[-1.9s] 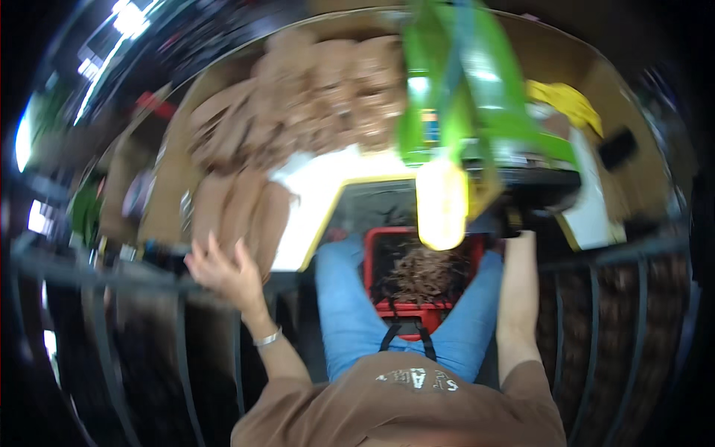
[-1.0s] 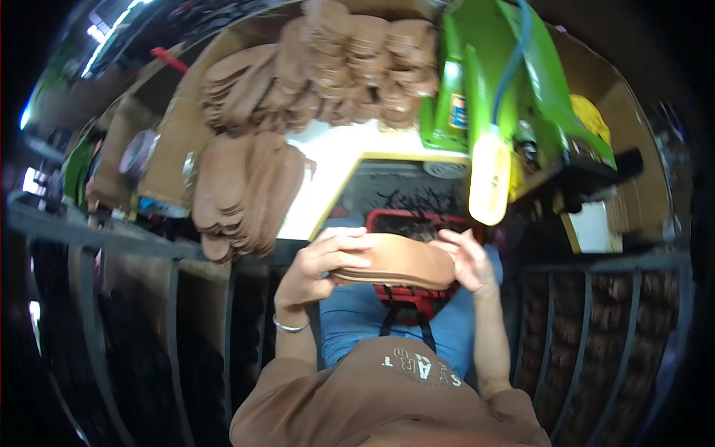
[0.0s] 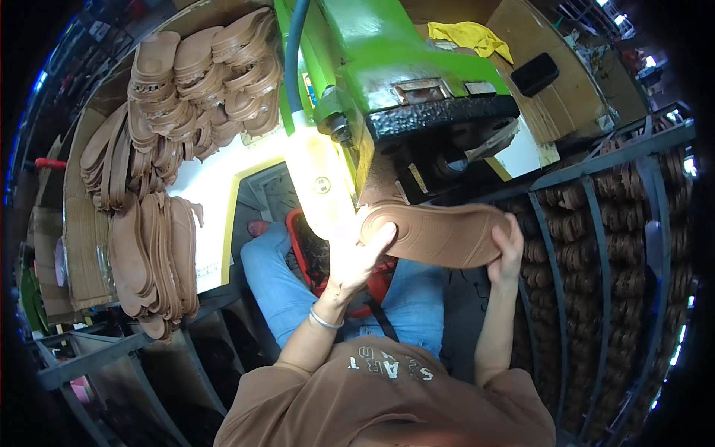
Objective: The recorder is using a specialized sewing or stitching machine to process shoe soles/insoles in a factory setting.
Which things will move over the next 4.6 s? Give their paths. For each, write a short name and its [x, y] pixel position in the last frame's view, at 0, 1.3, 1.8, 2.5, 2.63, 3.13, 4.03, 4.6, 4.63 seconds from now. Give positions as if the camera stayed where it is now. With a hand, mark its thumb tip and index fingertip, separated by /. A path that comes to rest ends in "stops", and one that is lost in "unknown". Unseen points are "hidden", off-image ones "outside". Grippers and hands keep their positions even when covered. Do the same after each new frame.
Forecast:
brown shoe sole: [436, 235] [372, 234] [345, 266] [401, 264] [410, 264] [429, 232] [387, 235] [363, 262] [368, 262]
left hand: [390, 227]/[387, 211] [334, 243]/[330, 225] [304, 308]/[301, 294] [385, 236]/[382, 222] [384, 240]/[377, 219] [377, 229]/[372, 210] [328, 254]/[322, 238] [357, 307]/[354, 290] [370, 308]/[367, 291]
right hand: [494, 230]/[496, 215] [453, 187]/[456, 172] [380, 219]/[384, 194] [416, 314]/[416, 299] [447, 300]/[446, 291] [489, 221]/[487, 214] [447, 183]/[445, 183] [364, 223]/[376, 187] [364, 223]/[378, 187]

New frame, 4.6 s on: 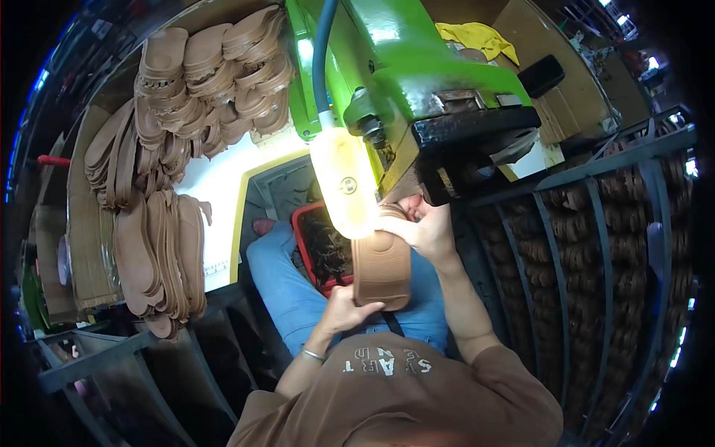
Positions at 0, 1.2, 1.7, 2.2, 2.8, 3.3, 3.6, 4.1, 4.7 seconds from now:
brown shoe sole: [382, 259] [466, 80] [459, 70] stops
brown shoe sole: [135, 251] [137, 263] [348, 241] [411, 255] [436, 228] [360, 255] [376, 258] [417, 258] [434, 224]
left hand: [380, 305]/[377, 289] [130, 296]/[119, 299] [301, 270]/[283, 245] [416, 221]/[408, 211] [382, 230]/[377, 219] [302, 278]/[302, 265] [371, 258]/[367, 233] [388, 246]/[375, 217] [390, 237]/[383, 218]
right hand: [378, 221]/[391, 186] [436, 104]/[456, 94] [406, 190]/[419, 163] [394, 302]/[396, 276] [494, 219]/[496, 202] [420, 220]/[421, 187] [395, 220]/[396, 194] [459, 291]/[458, 277] [499, 196]/[501, 182]

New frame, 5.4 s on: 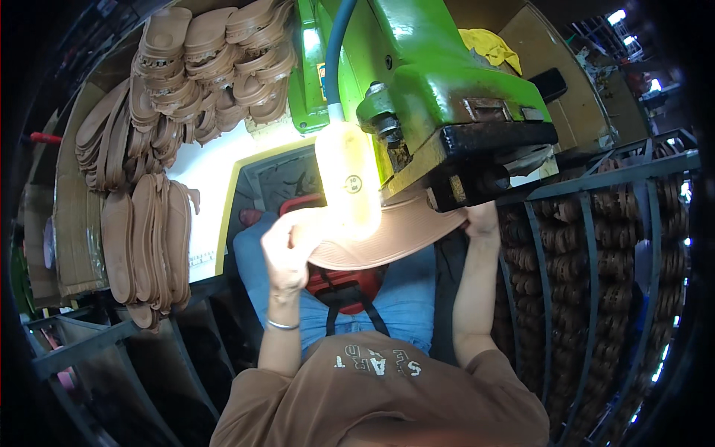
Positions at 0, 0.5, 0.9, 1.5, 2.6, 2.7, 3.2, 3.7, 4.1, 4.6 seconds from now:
brown shoe sole: [385, 235] [351, 257] [401, 249] [482, 87] hidden hidden hidden hidden hidden hidden
brown shoe sole: [145, 237] [145, 237] [145, 237] [146, 227] [392, 262] [392, 254] [435, 239] [362, 237] [412, 220] [349, 243]
left hand: [321, 233]/[313, 213] [308, 290]/[297, 286] [352, 287]/[347, 270] [140, 259]/[121, 263] [397, 237]/[395, 221] [400, 218]/[397, 208] [383, 230]/[380, 212] [299, 241]/[293, 223] [366, 235]/[360, 220] [279, 241]/[281, 226]
right hand: [448, 190]/[446, 168] [374, 222]/[377, 193] [436, 206]/[445, 184] [470, 113]/[487, 114] [385, 307]/[385, 288] [378, 304]/[378, 287] [492, 235]/[496, 227] [432, 202]/[433, 180] [485, 180]/[489, 168] [422, 204]/[428, 190]

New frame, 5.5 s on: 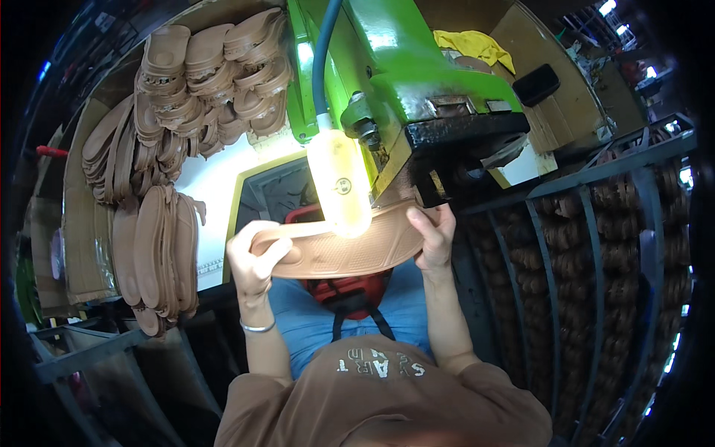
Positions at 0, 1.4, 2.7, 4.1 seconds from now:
brown shoe sole: [341, 248] [418, 238] [409, 235] [360, 262]
left hand: [287, 241]/[279, 232] [397, 238]/[388, 213] [345, 241]/[335, 227] [342, 300]/[337, 282]
right hand: [411, 211]/[418, 201] [461, 265]/[458, 250] [473, 204]/[471, 196] [371, 226]/[378, 194]

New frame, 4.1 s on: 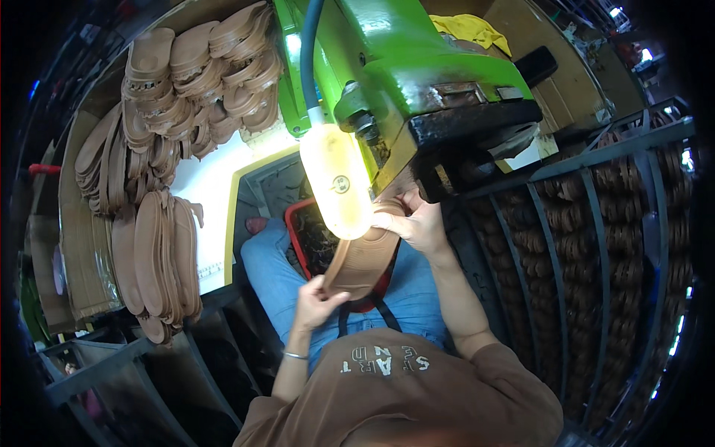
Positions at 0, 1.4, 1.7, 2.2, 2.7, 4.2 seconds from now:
brown shoe sole: [363, 257] [530, 178] [484, 77] [448, 54] stops
brown shoe sole: [150, 253] [150, 253] [149, 247] [238, 249] [403, 250] [363, 261]
left hand: [347, 295]/[341, 277] [190, 270]/[169, 264] [165, 278]/[143, 275] [227, 305]/[203, 287] [407, 218]/[404, 207] [360, 265]/[357, 244]
right hand: [373, 220]/[378, 186] [524, 171]/[521, 165] [444, 92]/[442, 85] [387, 220]/[374, 213] [388, 297]/[388, 277] [384, 215]/[384, 189]

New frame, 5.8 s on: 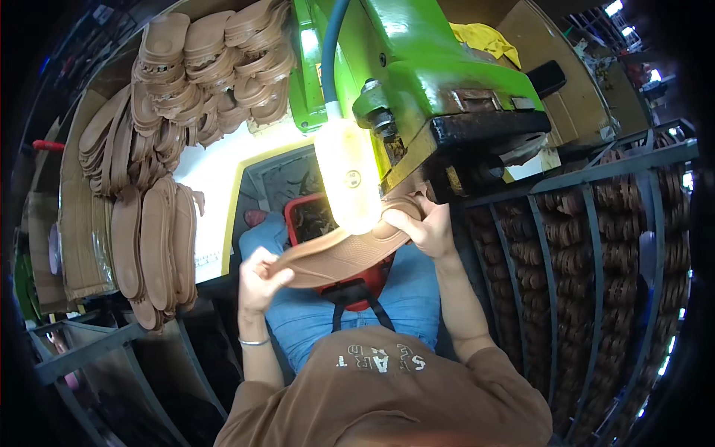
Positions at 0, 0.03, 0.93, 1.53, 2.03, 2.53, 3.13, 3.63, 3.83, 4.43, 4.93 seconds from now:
brown shoe sole: [344, 251] [348, 253] [480, 72] [480, 64] [480, 64] [480, 64] hidden hidden hidden hidden hidden
brown shoe sole: [158, 244] [158, 244] [157, 234] [361, 259] [418, 247] [442, 233] [350, 230] [353, 266] [382, 254] [421, 233] [428, 233]
left hand: [295, 272]/[281, 263] [302, 281]/[286, 273] [169, 273]/[150, 273] [287, 302]/[269, 275] [403, 209]/[399, 203] [396, 228]/[387, 206] [294, 239]/[285, 217] [358, 272]/[354, 241] [394, 223]/[388, 210] [376, 231]/[369, 211] [383, 225]/[379, 205]
right hand: [391, 210]/[399, 179] [386, 213]/[395, 181] [466, 102]/[483, 104] [385, 230]/[363, 229] [387, 296]/[386, 271] [488, 242]/[493, 225] [428, 203]/[432, 177] [382, 217]/[388, 197] [395, 242]/[405, 216] [477, 232]/[479, 223] [480, 247]/[472, 239]

